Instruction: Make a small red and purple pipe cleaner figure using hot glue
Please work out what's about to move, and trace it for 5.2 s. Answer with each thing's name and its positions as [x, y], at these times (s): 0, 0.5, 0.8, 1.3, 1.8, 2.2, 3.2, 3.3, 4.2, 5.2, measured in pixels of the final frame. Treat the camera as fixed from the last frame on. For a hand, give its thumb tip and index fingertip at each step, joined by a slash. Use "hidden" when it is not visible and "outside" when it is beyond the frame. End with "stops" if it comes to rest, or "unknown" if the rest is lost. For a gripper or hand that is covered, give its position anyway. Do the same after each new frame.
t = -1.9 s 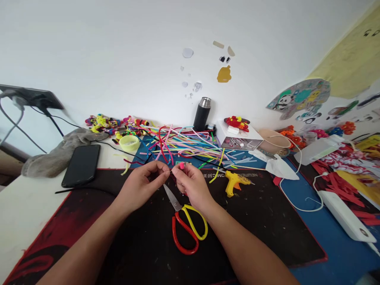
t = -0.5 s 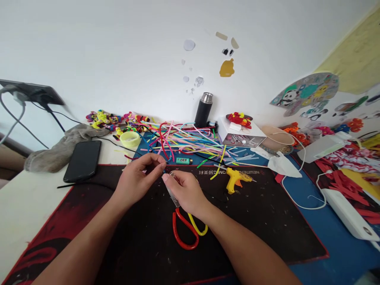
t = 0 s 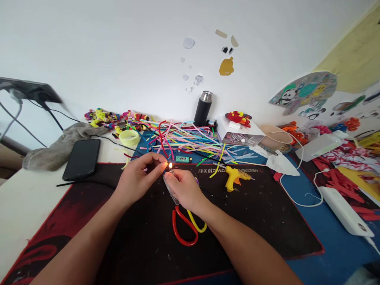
pink and red lighter: [172, 172] [172, 171] [172, 171] [173, 171] [172, 170] [176, 167] [183, 163] [183, 163] [183, 163] [190, 158]
left hand: [167, 163]/[166, 166] [168, 163]/[166, 167] [168, 163]/[167, 167] [169, 164]/[167, 168] [168, 164]/[167, 167] [166, 161]/[166, 165] [170, 165]/[169, 168] [170, 165]/[169, 168] [169, 167]/[168, 169] [150, 172]/[151, 174]
right hand: [162, 173]/[175, 186] [162, 172]/[175, 184] [160, 173]/[174, 185] [162, 170]/[175, 183] [160, 170]/[174, 182] [168, 167]/[175, 179] [170, 162]/[174, 168] [170, 163]/[174, 168] [169, 164]/[174, 170] [176, 160]/[180, 166]

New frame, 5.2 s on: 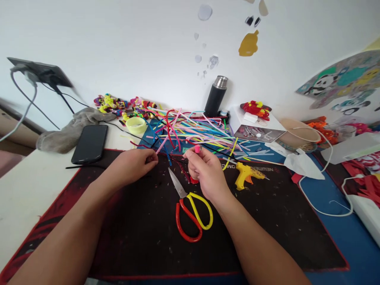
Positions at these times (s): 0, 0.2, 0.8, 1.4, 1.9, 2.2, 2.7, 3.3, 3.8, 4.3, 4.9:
pink and red lighter: [198, 150] [196, 152] [192, 154] [188, 157] [182, 163] [180, 163] [183, 158] [180, 161] [192, 154] stops
tiny dark pipe cleaner piece: hidden hidden hidden [165, 155] [172, 166] [169, 166] [172, 158] hidden hidden hidden hidden
left hand: [156, 163]/[156, 164] [155, 164]/[155, 166] [153, 163]/[154, 166] [165, 153]/[166, 153] [176, 165]/[169, 169] [175, 162]/[166, 169] [178, 155]/[175, 168] [173, 158]/[166, 166] [154, 161]/[156, 161] [152, 165]/[155, 168] [165, 154]/[160, 157]
right hand: [183, 151]/[187, 159] [182, 151]/[185, 159] [177, 154]/[182, 162] [173, 157]/[180, 164] [166, 163]/[177, 173] [166, 165]/[172, 174] [174, 154]/[176, 171] [173, 159]/[173, 173] [179, 154]/[177, 159] [180, 156]/[180, 163] [180, 154]/[179, 160]

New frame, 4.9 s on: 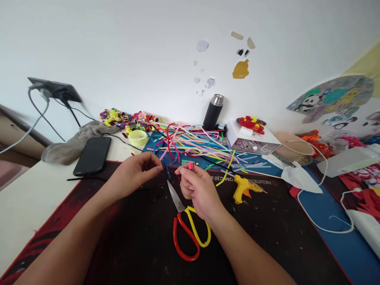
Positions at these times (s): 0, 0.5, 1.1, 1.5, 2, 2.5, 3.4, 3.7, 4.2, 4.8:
pink and red lighter: [191, 168] [190, 168] [188, 170] [188, 170] [185, 172] [183, 172] [187, 178] [185, 183] hidden hidden
left hand: [165, 167]/[159, 170] [156, 172]/[161, 174] [153, 175]/[161, 177] [153, 173]/[160, 172] [173, 172]/[171, 173] [171, 175]/[172, 178] [165, 160]/[167, 163] [170, 168]/[166, 178] [157, 160]/[146, 174] [157, 175]/[161, 174]
right hand: [179, 168]/[177, 173] [178, 169]/[179, 175] [176, 172]/[176, 178] [175, 172]/[176, 177] [171, 172]/[173, 179] [170, 172]/[179, 181] [184, 162]/[170, 173] [179, 164]/[167, 175] stops

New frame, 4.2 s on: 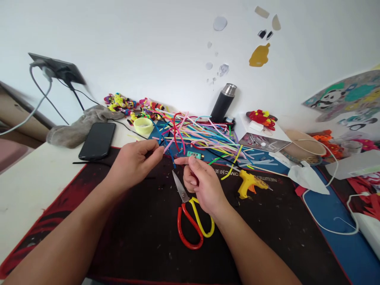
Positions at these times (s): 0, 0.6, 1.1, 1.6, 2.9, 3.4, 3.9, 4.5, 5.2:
left hand: [165, 149]/[152, 163] [162, 165]/[166, 164] [162, 165]/[163, 168] [166, 165]/[164, 169] [186, 166]/[180, 159] [183, 160]/[179, 157] [183, 159]/[179, 162] [185, 166]/[179, 172] [181, 161]/[175, 166]
right hand: [188, 155]/[174, 164] [189, 155]/[177, 165] [191, 151]/[179, 165] [189, 153]/[180, 167] [180, 163]/[179, 166] [182, 163]/[183, 168] [183, 163]/[183, 166] [184, 164]/[183, 167] [183, 160]/[183, 165]

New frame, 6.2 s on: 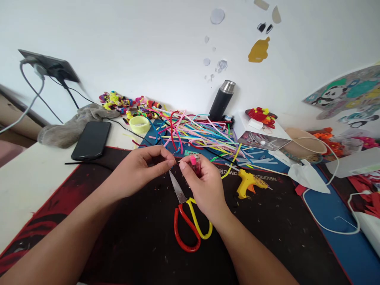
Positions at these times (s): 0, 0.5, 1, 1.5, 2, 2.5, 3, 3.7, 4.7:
left hand: [179, 161]/[173, 166] [184, 165]/[175, 169] [181, 163]/[173, 168] [181, 164]/[174, 167] [179, 163]/[174, 168] [179, 165]/[174, 169] [179, 164]/[173, 168] [177, 165]/[172, 170] [175, 156]/[167, 162]

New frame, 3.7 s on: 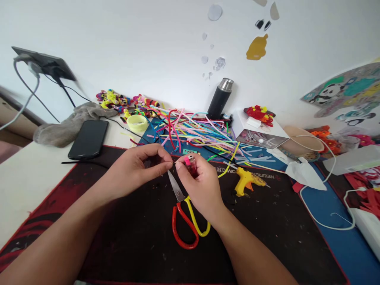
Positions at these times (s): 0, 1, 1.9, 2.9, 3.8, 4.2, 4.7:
pink and red lighter: [191, 164] [190, 161] [179, 169] stops
tiny dark pipe cleaner piece: [174, 162] [169, 156] [170, 158] [173, 161] stops
left hand: [175, 163]/[170, 168] [172, 155]/[164, 160] [173, 155]/[168, 162] [177, 163]/[170, 165] stops
right hand: [178, 163]/[177, 167] [176, 157]/[177, 167] [166, 166]/[181, 184] [167, 171]/[178, 183] [165, 170]/[178, 184] [163, 169]/[177, 184] [166, 169]/[180, 185]

